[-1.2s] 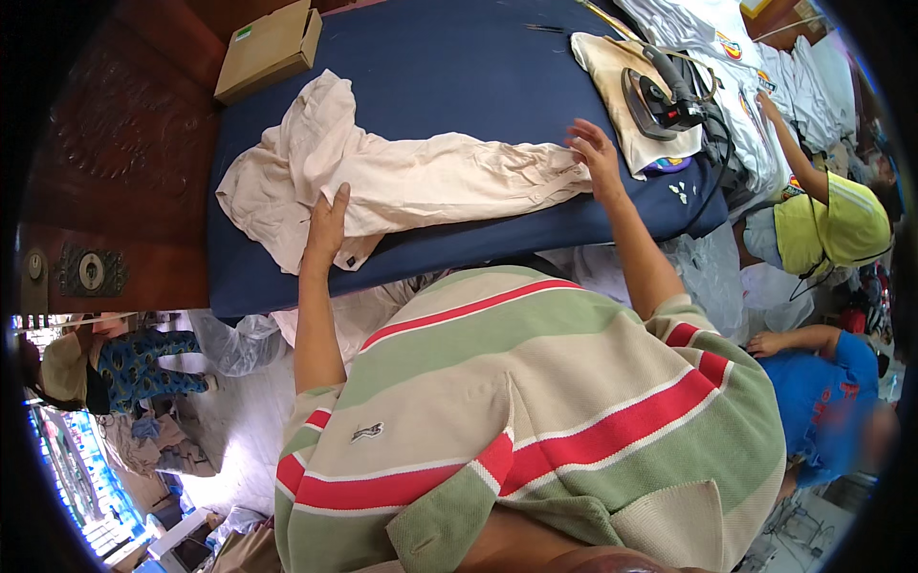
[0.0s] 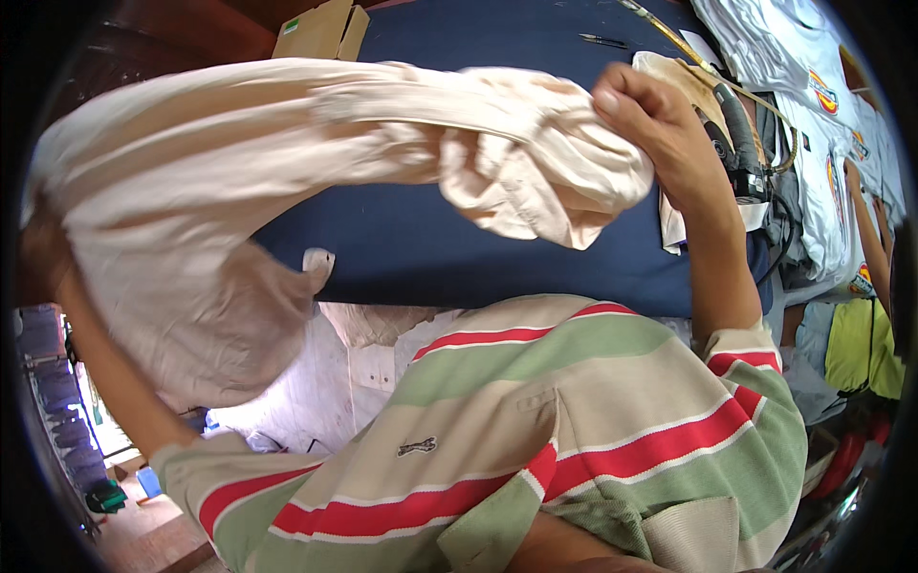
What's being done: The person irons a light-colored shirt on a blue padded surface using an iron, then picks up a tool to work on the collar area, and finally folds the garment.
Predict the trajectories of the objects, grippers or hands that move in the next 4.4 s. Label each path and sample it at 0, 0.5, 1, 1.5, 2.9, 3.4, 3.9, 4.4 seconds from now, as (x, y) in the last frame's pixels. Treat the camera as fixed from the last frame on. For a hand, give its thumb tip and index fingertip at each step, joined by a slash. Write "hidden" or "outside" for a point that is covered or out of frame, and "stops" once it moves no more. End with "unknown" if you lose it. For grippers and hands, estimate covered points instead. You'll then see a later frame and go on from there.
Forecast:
cream long-sleeved shirt: (215, 179) (425, 168) (438, 164) (440, 153) (412, 163) (430, 166) (422, 167) (415, 166)
right hand: (586, 95)/(596, 122) (597, 171)/(607, 167) (596, 124)/(599, 123) (572, 138)/(568, 131) (536, 154)/(537, 128) (549, 124)/(550, 121) (540, 122)/(537, 114) (550, 168)/(536, 147)

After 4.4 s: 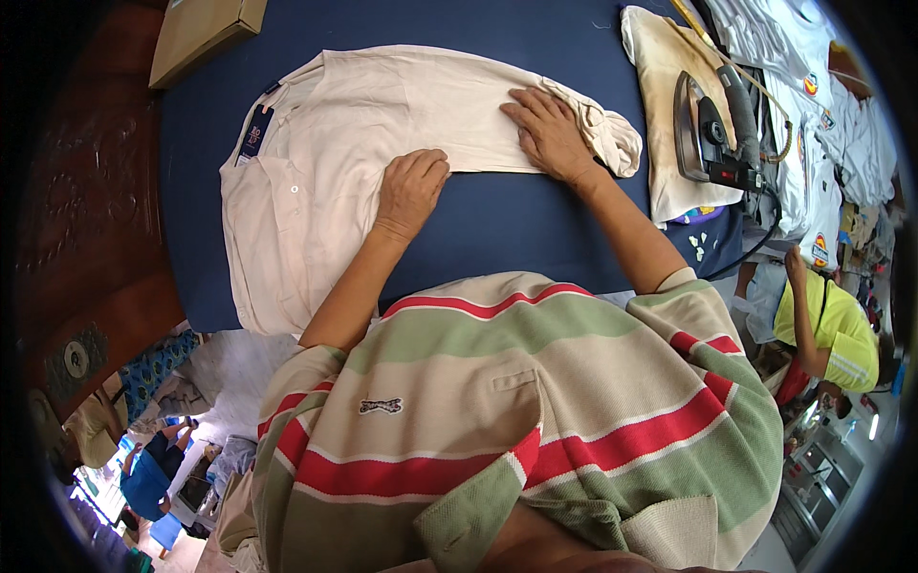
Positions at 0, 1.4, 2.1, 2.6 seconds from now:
cream long-sleeved shirt: (359, 143) (370, 138) (380, 128) (372, 137)
left hand: (444, 177)/(443, 168) (529, 104)/(535, 76) (522, 113)/(530, 91) (474, 167)/(475, 138)
right hand: (525, 132)/(508, 108) (528, 186)/(539, 178) (590, 94)/(590, 79) (552, 141)/(558, 133)

